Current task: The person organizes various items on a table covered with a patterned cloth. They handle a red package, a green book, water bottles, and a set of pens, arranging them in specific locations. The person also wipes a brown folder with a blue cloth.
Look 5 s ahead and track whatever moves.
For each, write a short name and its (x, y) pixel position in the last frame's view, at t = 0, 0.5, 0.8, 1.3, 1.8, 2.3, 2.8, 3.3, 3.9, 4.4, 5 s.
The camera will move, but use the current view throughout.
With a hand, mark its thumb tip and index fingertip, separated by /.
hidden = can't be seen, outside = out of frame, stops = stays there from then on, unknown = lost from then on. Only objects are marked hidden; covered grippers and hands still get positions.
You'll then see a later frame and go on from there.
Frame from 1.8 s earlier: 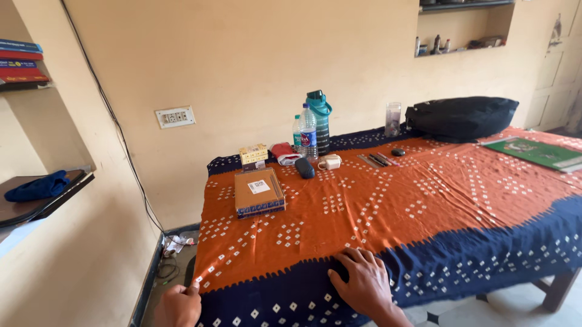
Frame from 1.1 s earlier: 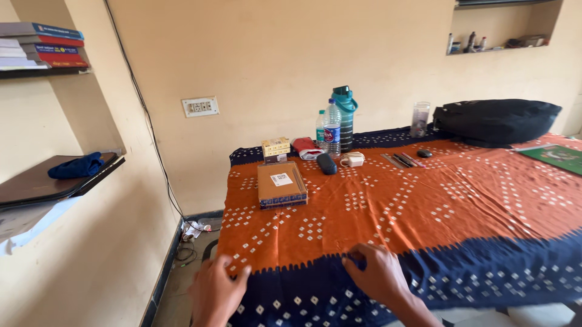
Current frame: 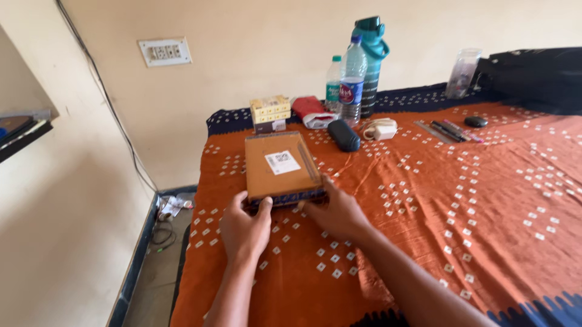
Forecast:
flat brown cardboard box: (283, 168) (280, 182) (277, 178) (273, 183) (272, 178) (256, 179) (241, 187) stops
dark blue glasses case: (344, 135) (344, 135) (344, 135) (344, 135) (344, 135) (344, 135) (344, 135) (345, 129) (339, 131) (341, 141) (337, 171)
left hand: (267, 196)/(246, 193) (263, 200)/(244, 203) (268, 205)/(248, 202) (266, 205)/(245, 199) (282, 207)/(251, 194) (263, 207)/(228, 193) (330, 155)/(313, 139) (363, 148)/(353, 124) (367, 148)/(357, 143) (362, 154)/(356, 143) (360, 192)/(340, 164)
right hand: (301, 201)/(323, 173) (311, 193)/(327, 185) (301, 208)/(327, 180) (303, 222)/(321, 175) (306, 215)/(319, 176) (321, 203)/(314, 180) (338, 185)/(341, 182) (368, 171)/(371, 170) (371, 166)/(373, 166) (384, 170)/(386, 170) (377, 176)/(381, 175)

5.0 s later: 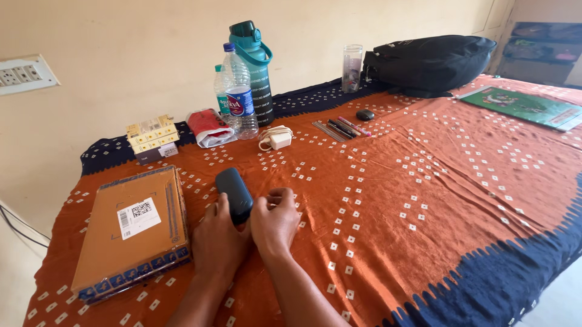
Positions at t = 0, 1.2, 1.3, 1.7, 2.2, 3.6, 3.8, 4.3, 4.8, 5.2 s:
bunch of pens: (346, 128) (346, 128) (346, 128) (346, 128) (346, 128) (346, 128) (346, 128) (349, 134) (339, 131) (338, 158)
left hand: (250, 220)/(222, 192) (254, 212)/(229, 197) (258, 211)/(231, 196) (299, 177)/(278, 163) (405, 113)/(381, 104) (398, 142)/(371, 133) (387, 141)/(365, 139) (382, 139)/(372, 142) (364, 136)/(348, 135) (357, 141)/(345, 139)
right hand: (264, 198)/(271, 195) (259, 197)/(263, 198) (269, 189)/(272, 192) (393, 140)/(388, 146) (482, 120)/(481, 123) (425, 135)/(422, 136) stops

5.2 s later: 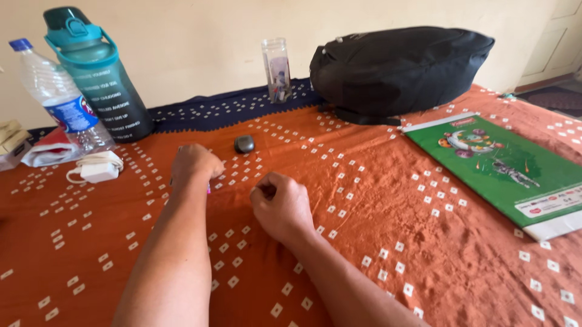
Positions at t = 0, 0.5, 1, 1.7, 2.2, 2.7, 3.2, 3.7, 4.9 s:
clear plastic ruler: hidden hidden (182, 155) (303, 176) (516, 266) (564, 276) outside outside outside
bunch of pens: (207, 187) (177, 152) (173, 158) (275, 187) (419, 282) (397, 277) (397, 273) (404, 276) (440, 246)
left hand: (213, 170)/(201, 164) (195, 167)/(173, 169) (178, 175)/(167, 175) (295, 197)/(292, 215) (458, 311)/(432, 326) (453, 307)/(430, 322) (453, 306)/outside (467, 317)/outside (515, 286)/(464, 292)
right hand: (256, 191)/(258, 191) (257, 190)/(260, 191) (259, 190)/(260, 191) (300, 206)/(301, 194) (528, 281)/(522, 256) outside/(571, 292) outside/(580, 302) outside outside

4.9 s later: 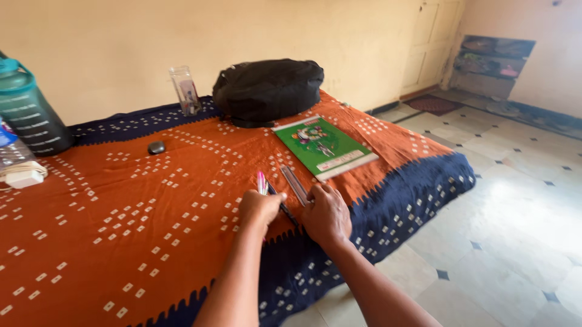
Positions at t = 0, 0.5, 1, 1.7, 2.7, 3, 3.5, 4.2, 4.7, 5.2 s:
bunch of pens: (266, 188) (266, 188) (267, 188) (262, 187) (258, 190) (259, 198) (266, 196) stops
left hand: (287, 196)/(270, 206) (287, 199)/(273, 205) (284, 197)/(274, 205) (278, 196)/(272, 203) (267, 189)/(266, 198) (259, 192)/(263, 193) (272, 189)/(270, 190) (272, 198)/(269, 195) (276, 198)/(268, 199) (281, 200)/(268, 205)
right hand: (311, 203)/(311, 199) (296, 203)/(303, 201) (290, 218)/(298, 215) (289, 208)/(296, 200) (292, 202)/(301, 201) (293, 203)/(301, 202) (280, 213)/(301, 204) (280, 222)/(294, 201) (288, 213)/(293, 200) (300, 212)/(289, 206)

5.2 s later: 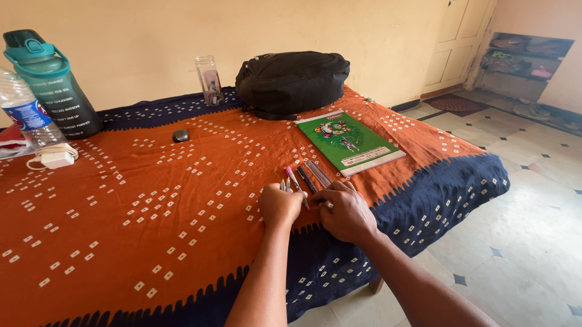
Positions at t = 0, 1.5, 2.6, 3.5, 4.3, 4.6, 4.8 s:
bunch of pens: (290, 187) (285, 194) (289, 191) (278, 195) stops
left hand: (305, 193)/(291, 199) (273, 188)/(266, 196) (279, 196)/(276, 198) (255, 191)/(256, 195) (263, 186)/(247, 192) (260, 197)/(249, 197) (261, 204)/(254, 205)
right hand: (324, 207)/(313, 200) (318, 204)/(324, 184) (320, 200)/(324, 189) (332, 194)/(331, 185) stops

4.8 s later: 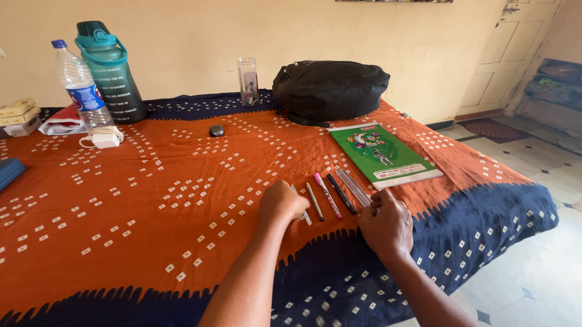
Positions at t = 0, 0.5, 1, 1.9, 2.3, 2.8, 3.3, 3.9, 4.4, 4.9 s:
left hand: (298, 208)/(291, 207) (296, 207)/(292, 210) (296, 204)/(288, 206) (323, 222)/(300, 215) (320, 232)/(304, 219) (263, 243)/(245, 244) (87, 325)/(64, 303) outside/(55, 317) outside outside
right hand: (371, 208)/(374, 199) (372, 207)/(375, 201) (372, 207)/(375, 201) (362, 214)/(369, 200) (362, 215)/(369, 208) (361, 215)/(368, 205) (310, 267)/(313, 253) outside/(247, 273) outside/(259, 309) outside/(275, 306)

